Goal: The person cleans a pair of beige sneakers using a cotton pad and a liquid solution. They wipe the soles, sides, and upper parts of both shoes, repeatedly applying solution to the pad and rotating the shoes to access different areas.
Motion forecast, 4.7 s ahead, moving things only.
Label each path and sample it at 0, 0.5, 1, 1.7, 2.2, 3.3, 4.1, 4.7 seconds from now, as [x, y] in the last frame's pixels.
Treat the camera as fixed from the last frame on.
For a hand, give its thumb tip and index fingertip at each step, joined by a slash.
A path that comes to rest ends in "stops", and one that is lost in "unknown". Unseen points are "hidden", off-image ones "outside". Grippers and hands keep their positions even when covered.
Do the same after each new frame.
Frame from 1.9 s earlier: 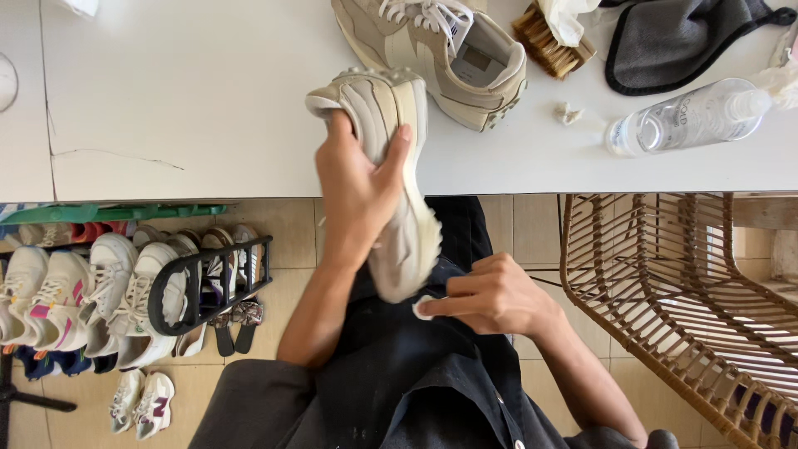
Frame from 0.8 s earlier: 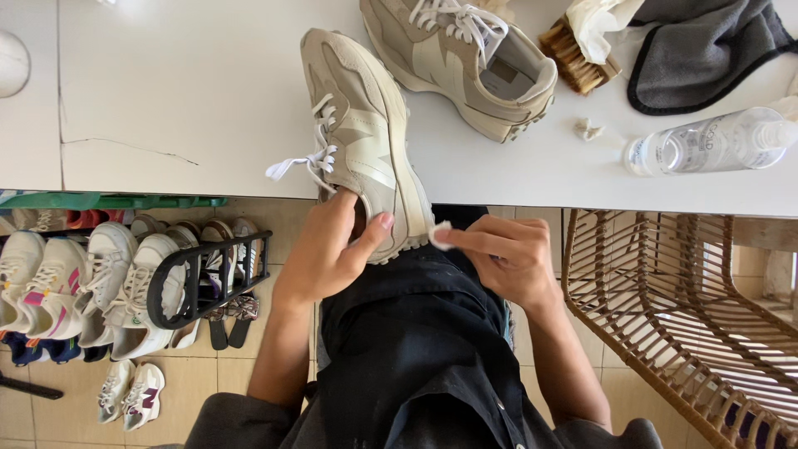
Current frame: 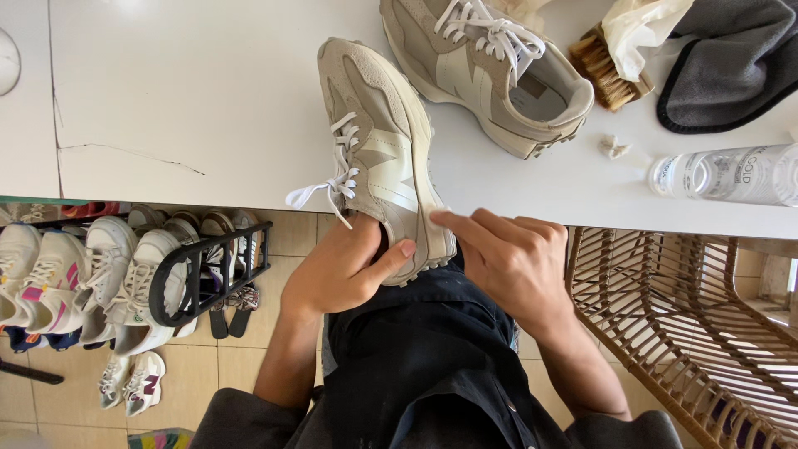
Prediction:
beige sneaker with white laces: [384, 162] [389, 157] [394, 156] [387, 161] [381, 165] [407, 188] [412, 193] [415, 193]
small white cotton pad: [436, 217] [442, 214] [445, 224] [441, 267] [420, 216] [455, 167] [442, 106] [459, 87]
thin stick tool: hidden hidden hidden hidden [470, 220] hidden hidden [515, 135]
left hand: [406, 234]/[397, 201] [409, 242]/[392, 255] [411, 247]/[394, 256] [402, 239]/[380, 255] [372, 257]/[375, 255] [403, 290]/[375, 293] [398, 286]/[389, 277] [390, 291]/[371, 286]
right hand: [459, 222]/[439, 228] [463, 221]/[443, 226] [469, 223]/[447, 238] [463, 255]/[442, 272] [431, 208]/[414, 216] [469, 166]/[454, 167] [457, 110]/[443, 100] [486, 94]/[459, 94]

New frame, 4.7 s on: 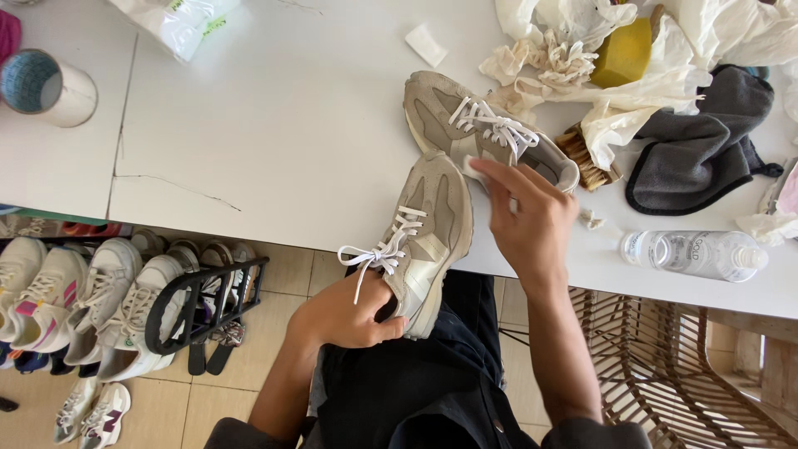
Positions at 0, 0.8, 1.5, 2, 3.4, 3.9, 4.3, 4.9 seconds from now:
beige sneaker with white laces: [424, 243] [360, 177] [366, 180] stops
small white cotton pad: [471, 165] [513, 267] [518, 284] [532, 275] [598, 265] [585, 262] [588, 269] [575, 265]
clear plastic bottle: [692, 253] [692, 253] [692, 253] [692, 253] [692, 253] [625, 291] [645, 294] [614, 280]
thin stick tool: [514, 206] hidden hidden [548, 243] hidden hidden [539, 245] [539, 245]
left hand: [396, 329]/[378, 323] [302, 209]/[312, 203] [521, 280]/[516, 276] [524, 271]/[522, 269] [605, 277]/[604, 266] [591, 278]/[589, 258] [585, 277]/[588, 270] [586, 282]/[584, 270]
right hand: [492, 172]/[471, 170] [514, 272]/[511, 262] [521, 289]/[523, 285] [548, 251]/[544, 231] [667, 258]/[767, 275] [608, 288]/[652, 278] [627, 284]/[627, 269] [589, 276]/[636, 260]

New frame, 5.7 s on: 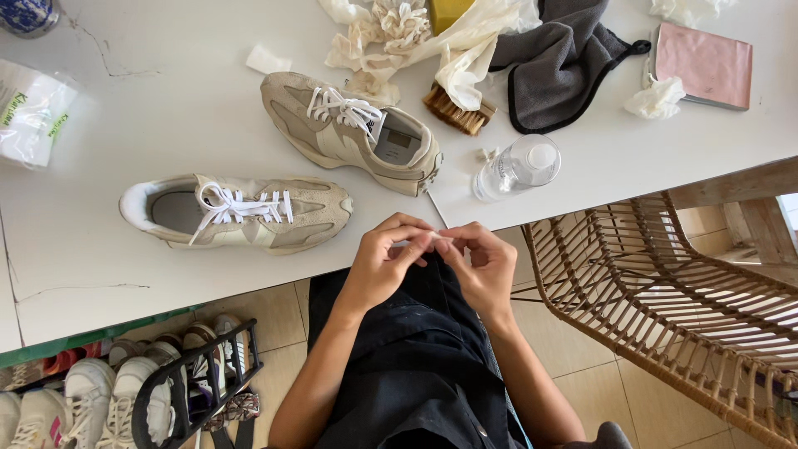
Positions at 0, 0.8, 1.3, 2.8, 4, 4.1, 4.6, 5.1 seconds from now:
beige sneaker with white laces: [352, 132] [352, 132] [352, 132] [352, 132] [352, 132] [348, 136] [391, 172] [391, 176]
small white cotton pad: [436, 236] [413, 235] [408, 234] [433, 265] [459, 240] [456, 239] [436, 223] [420, 250]
thin stick tool: [436, 210] [436, 210] [436, 212] hidden hidden [483, 255] [462, 230] hidden
left hand: [431, 237]/[438, 235] [417, 242]/[412, 228] [415, 241]/[413, 229] [436, 261]/[435, 249] [457, 191]/[422, 152] [448, 192]/[412, 189] [408, 244]/[382, 223] [386, 242]/[377, 224]
right hand: [435, 241]/[441, 230] [446, 225]/[442, 216] [446, 229]/[457, 231] [437, 265]/[430, 261] [462, 242]/[461, 237] [461, 239]/[459, 235] [444, 223]/[439, 214] [429, 244]/[416, 252]

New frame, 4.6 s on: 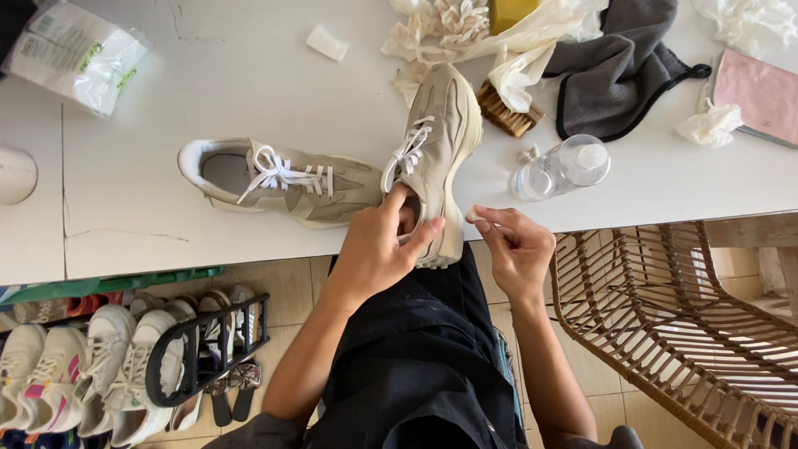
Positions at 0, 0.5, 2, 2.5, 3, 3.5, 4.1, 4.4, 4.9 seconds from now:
beige sneaker with white laces: [434, 160] [431, 164] [434, 163] [433, 160] [434, 162] [434, 162] [442, 192] [440, 189] [429, 186]
small white cotton pad: [471, 216] [454, 238] [433, 259] [430, 256] [428, 260] [439, 237] [445, 237] [447, 230] [445, 215]
left hand: [443, 230]/[419, 207] [421, 226]/[413, 208] [423, 225]/[414, 206] [423, 223]/[412, 204] [420, 223]/[410, 206] [422, 222]/[414, 199] [421, 248]/[415, 237] [424, 248]/[416, 243] [418, 244]/[406, 243]
right hand: [479, 217]/[476, 207] [464, 233]/[451, 239] [462, 264]/[452, 263] [462, 258]/[442, 255] [459, 264]/[430, 260] [470, 242]/[440, 242] [472, 236]/[451, 245] [473, 230]/[453, 238] [466, 215]/[450, 221]

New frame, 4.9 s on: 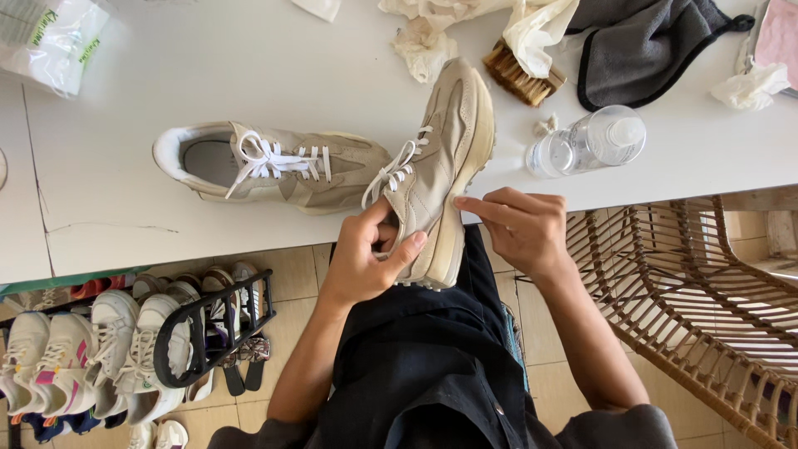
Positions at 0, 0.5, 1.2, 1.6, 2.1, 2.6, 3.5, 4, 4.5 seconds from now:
beige sneaker with white laces: [439, 172] [427, 176] [432, 183] [437, 192] [442, 203] [441, 210] [438, 207] [436, 188] [444, 183]
small white cotton pad: [455, 201] [459, 178] [469, 169] [477, 177] [490, 194] [527, 157] [522, 150] [462, 208] [439, 281]
left hand: [427, 236]/[414, 235] [418, 236]/[413, 219] [424, 241]/[418, 230] [421, 259]/[414, 245] [403, 266]/[395, 253] [393, 267]/[369, 261] [393, 259]/[362, 256] [408, 245]/[368, 257] [422, 243]/[404, 246]
right hand: [478, 200]/[460, 207] [479, 179]/[457, 180] [503, 175]/[472, 172] [508, 185]/[479, 180] [516, 197]/[495, 199] [542, 167]/[530, 162] [537, 161]/[520, 158] [487, 216]/[464, 216] [456, 276]/[440, 284]

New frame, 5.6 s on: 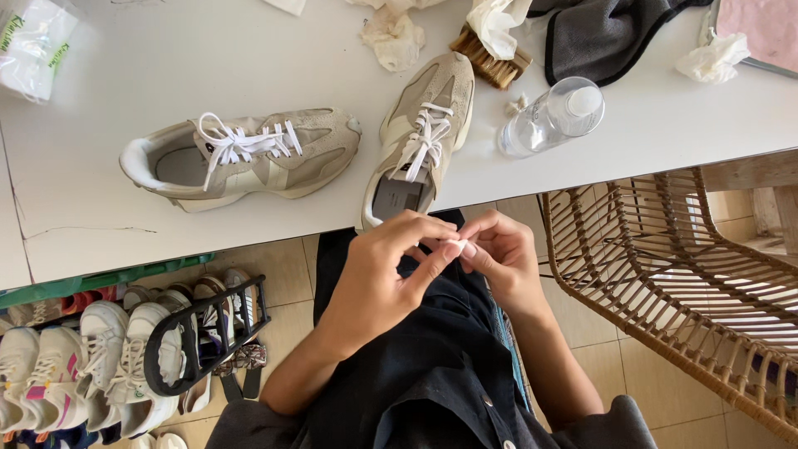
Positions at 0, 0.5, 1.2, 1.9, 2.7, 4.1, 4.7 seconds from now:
beige sneaker with white laces: [421, 140] [421, 140] [421, 140] [421, 140] [417, 135] [406, 126] [399, 122]
small white cotton pad: [458, 246] [457, 245] [442, 265] [460, 254] [447, 240] [438, 228] [434, 209]
left hand: [458, 250]/[459, 237] [471, 274]/[462, 229] [438, 263]/[442, 256] [467, 260]/[470, 254] [424, 195]/[412, 184] [408, 196]/[404, 179] [396, 200]/[391, 185]
right hand: [459, 244]/[458, 235] [471, 246]/[464, 261] [464, 252]/[453, 262] [464, 247]/[458, 255] [463, 240]/[449, 241] [468, 226]/[440, 230] [460, 201]/[437, 213]

